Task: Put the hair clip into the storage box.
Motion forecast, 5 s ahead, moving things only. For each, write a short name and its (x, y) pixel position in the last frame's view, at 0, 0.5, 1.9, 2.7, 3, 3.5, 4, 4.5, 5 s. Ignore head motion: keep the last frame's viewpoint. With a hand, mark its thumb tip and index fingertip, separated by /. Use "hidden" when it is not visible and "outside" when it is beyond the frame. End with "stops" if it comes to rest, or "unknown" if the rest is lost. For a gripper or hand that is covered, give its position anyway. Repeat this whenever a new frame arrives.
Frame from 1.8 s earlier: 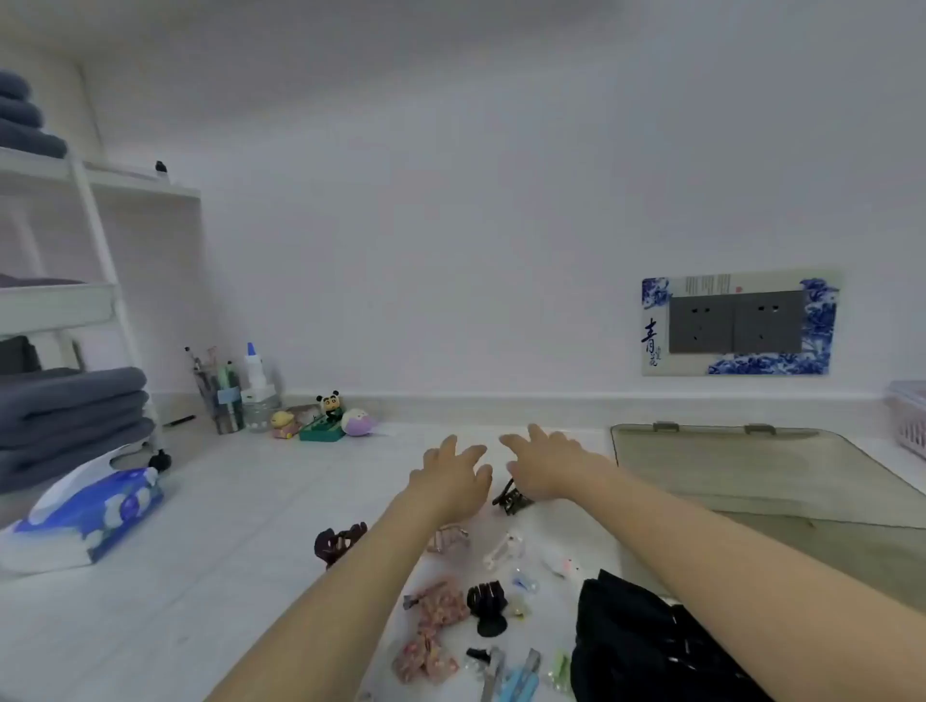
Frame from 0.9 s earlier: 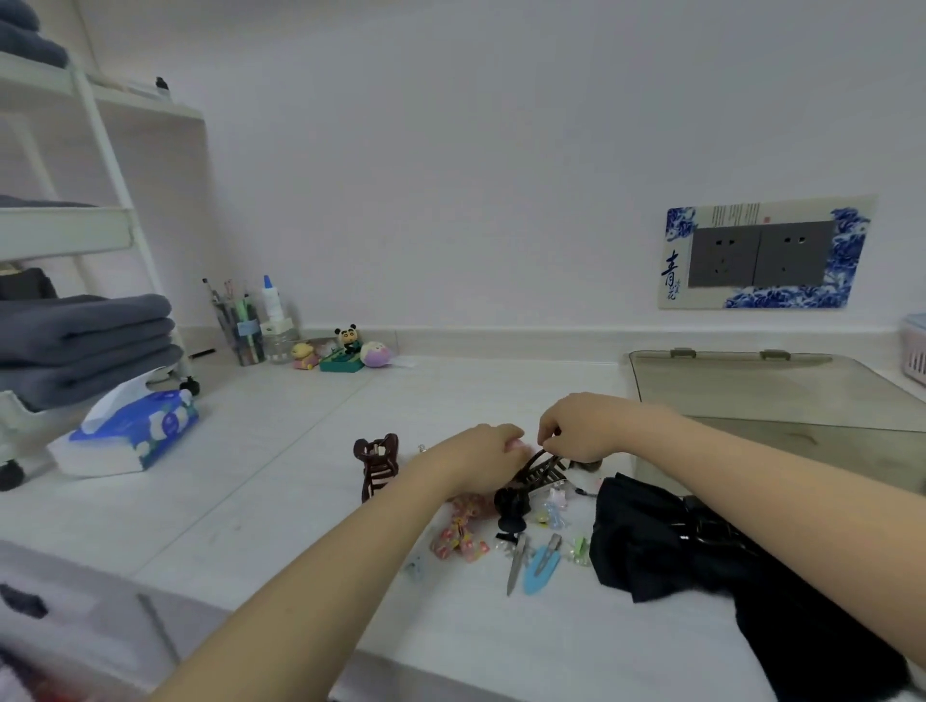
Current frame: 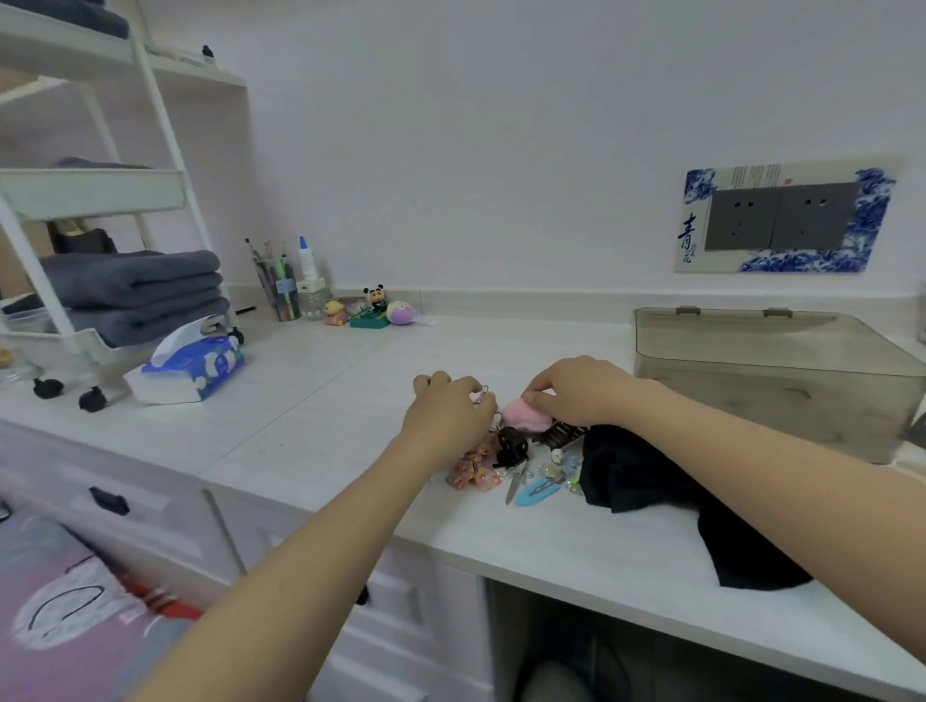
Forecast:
checkered rectangular claw clip: hidden outside outside outside outside outside outside (748, 316) (687, 357)
small black claw clip: hidden hidden outside outside outside outside outside (856, 305) (795, 370)
long dark brown looped claw clip: (561, 433) (585, 411) stops
left hand: (485, 389)/(479, 384) (595, 350)/(585, 331) outside outside outside outside outside/(921, 317) (759, 311)/(753, 302) (677, 353)/(676, 347)
right hand: (523, 389)/(520, 392) (648, 335)/(628, 320) outside outside outside outside outside (817, 312)/(814, 287) (773, 384)/(759, 362)

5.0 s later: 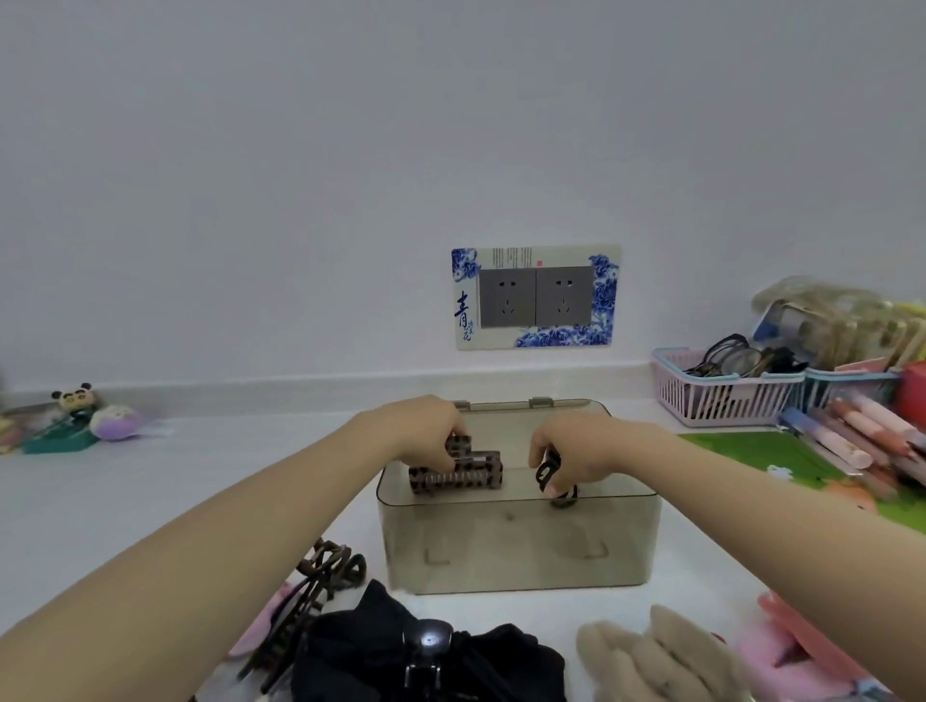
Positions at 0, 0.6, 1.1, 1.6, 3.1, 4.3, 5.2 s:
small black claw clip: (556, 479) (570, 488) (559, 556) (559, 556) (574, 476) hidden (571, 547)
large black fabric bow: (427, 663) (427, 663) (427, 663) (465, 658) (545, 417) (540, 480) (572, 486)
left hand: (447, 464)/(445, 457) (449, 450)/(457, 428) (447, 610)/(451, 590) outside/(461, 594) (548, 483)/(577, 455) (482, 520)/(506, 492) (534, 490)/(541, 485)
right hand: (541, 491)/(530, 461) (545, 483)/(530, 457) (471, 572)/(457, 557) outside/(427, 603) (559, 425)/(550, 377) (559, 473)/(537, 425) (551, 451)/(543, 430)

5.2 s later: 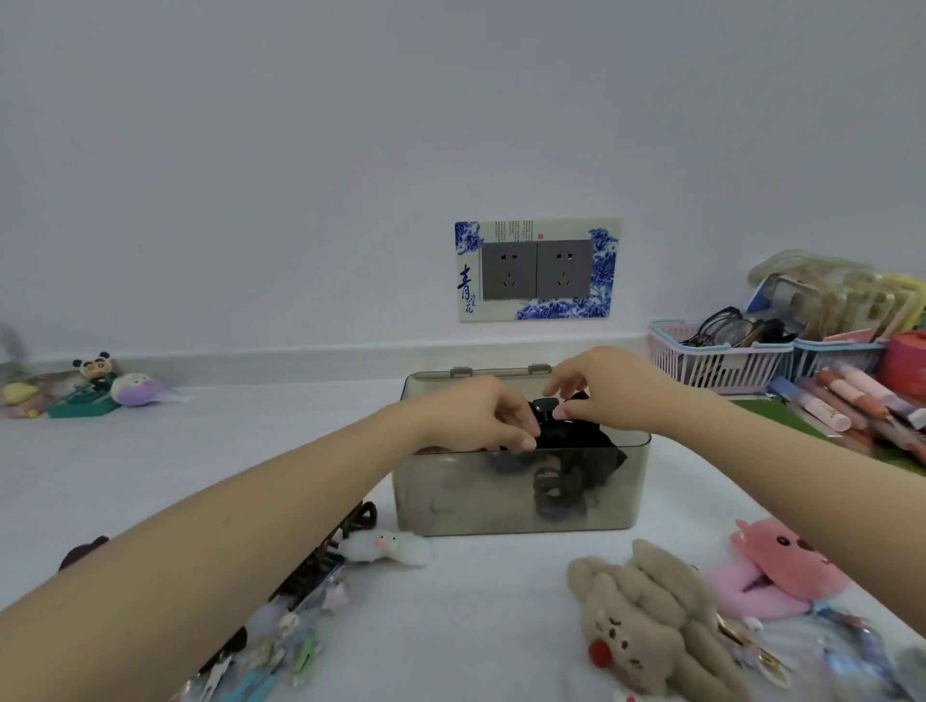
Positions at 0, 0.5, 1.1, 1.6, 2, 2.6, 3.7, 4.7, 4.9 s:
beige plush hair accessory: (654, 622) (637, 597) (633, 578) (561, 376) (553, 436) (548, 449) (577, 451) stops
left hand: (532, 443)/(538, 439) (575, 513)/(585, 513) (552, 436)/(573, 441) (516, 376)/(517, 367) (514, 427)/(519, 427) (515, 442)/(520, 442) (579, 477)/(556, 484) (538, 480)/(536, 477) (542, 475)/(531, 474)
right hand: (549, 410)/(541, 391) (635, 634)/(598, 561) (632, 591)/(624, 555) (572, 370)/(560, 320) (554, 423)/(527, 397) (542, 440)/(517, 418) (568, 442)/(549, 417) stops

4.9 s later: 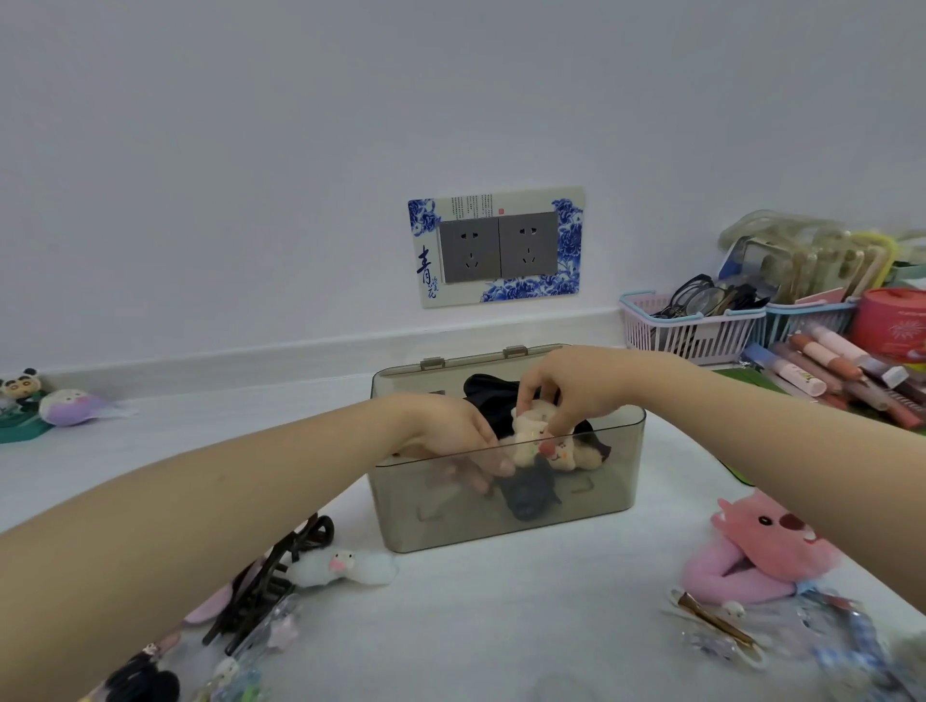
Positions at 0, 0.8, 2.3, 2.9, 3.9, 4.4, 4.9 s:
small black claw clip: (527, 489) (506, 413) (606, 464) hidden (603, 468) stops
beige plush hair accessory: (547, 439) (551, 464) (545, 458) (515, 471) stops
long dark brown looped claw clip: (271, 579) (271, 579) (271, 579) (271, 579) (210, 495) (213, 481) (155, 509)
left hand: (513, 470)/(501, 470) (496, 391)/(492, 392) (561, 429)/(577, 417) (384, 443)/(410, 443) (237, 438)/(234, 412) (239, 435)/(251, 382) (102, 581)/(62, 588)
right hand: (539, 439)/(516, 414) (521, 383)/(504, 379) (592, 444)/(580, 434) (423, 468)/(398, 464) (272, 475)/(257, 421) (242, 477)/(238, 453) (153, 514)/(171, 480)

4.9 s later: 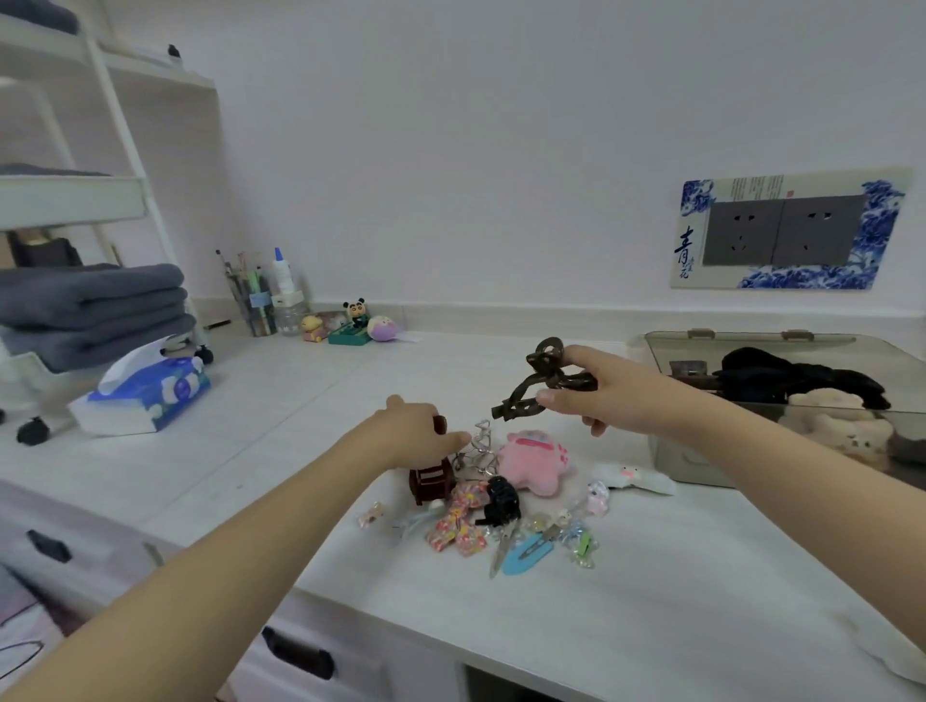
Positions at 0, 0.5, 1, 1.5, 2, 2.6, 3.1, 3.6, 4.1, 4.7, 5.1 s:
long dark brown looped claw clip: (544, 381) (615, 357) (844, 316) (867, 359) (811, 363) (794, 380) (824, 388) (739, 386) (727, 390) (748, 393) (737, 401)
reddish-brown claw clip: (431, 470) (483, 355) (728, 306) (743, 369) (706, 379) (710, 372) (705, 387) (689, 389) (697, 387) (707, 385) (707, 385)
left hand: (468, 429)/(431, 431) (503, 333)/(491, 321) (724, 286)/(703, 273) (746, 380)/(742, 358) (725, 393)/(711, 369) (746, 377)/(731, 355) (722, 395)/(704, 378) (707, 379)/(705, 380) (716, 417)/(708, 391) (707, 361)/(723, 353) (566, 376)/(602, 361)
right hand: (535, 386)/(534, 370) (607, 300)/(592, 341) (831, 261)/(828, 295) (837, 309)/(823, 324) (777, 329)/(781, 335) (751, 382)/(756, 363) (781, 371)/(782, 361) (724, 401)/(721, 395) (723, 404)/(730, 402) (727, 366)/(730, 365) (620, 382)/(620, 379)

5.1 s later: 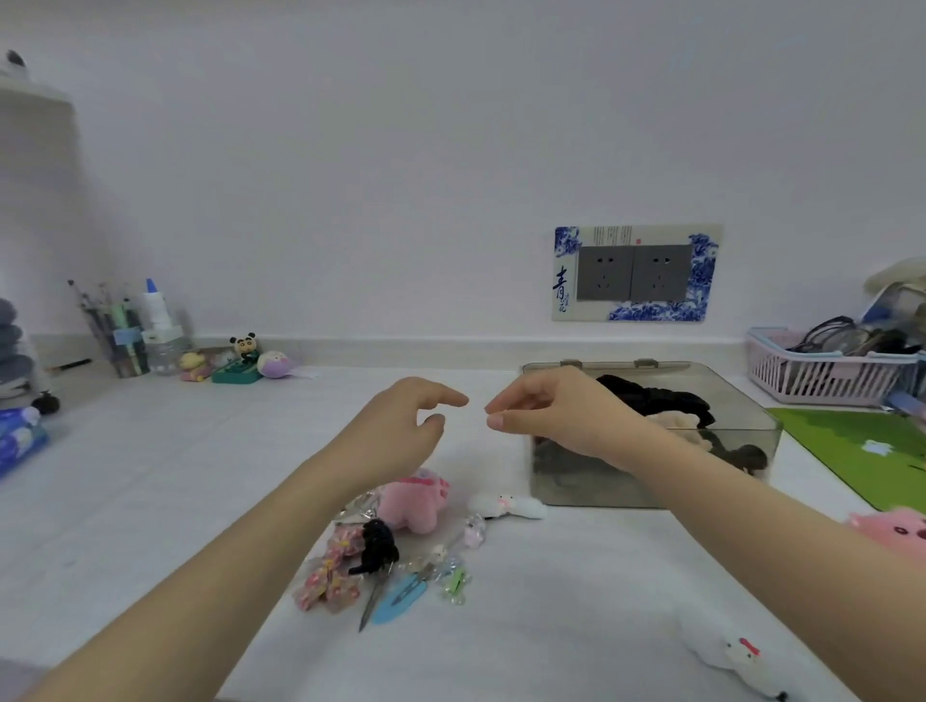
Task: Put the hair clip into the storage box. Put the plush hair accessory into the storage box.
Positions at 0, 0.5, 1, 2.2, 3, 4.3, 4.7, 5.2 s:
silver metal claw clip: (357, 510) (361, 490) (370, 424) (609, 416) (590, 466) (592, 477) stops
white winged clip with red bow: (738, 654) (738, 654) (738, 654) hidden hidden (721, 638) (714, 580) (629, 529)
white winged clip with pink face: (506, 505) (506, 505) (506, 505) (506, 505) (506, 505) (531, 518) (590, 553) (583, 562)
left hand: (438, 412)/(472, 396) (393, 485)/(388, 459) (400, 431)/(397, 365) (622, 379)/(614, 396) (578, 424)/(585, 433) (515, 508)/(525, 527) (612, 570)/(624, 547) (610, 591)/(604, 523)
right hand: (483, 417)/(485, 413) (418, 473)/(422, 460) (425, 397)/(428, 386) (646, 407)/(632, 412) (590, 394)/(614, 466) (710, 654)/(691, 604) (682, 582)/(675, 555) (609, 524)/(595, 503)

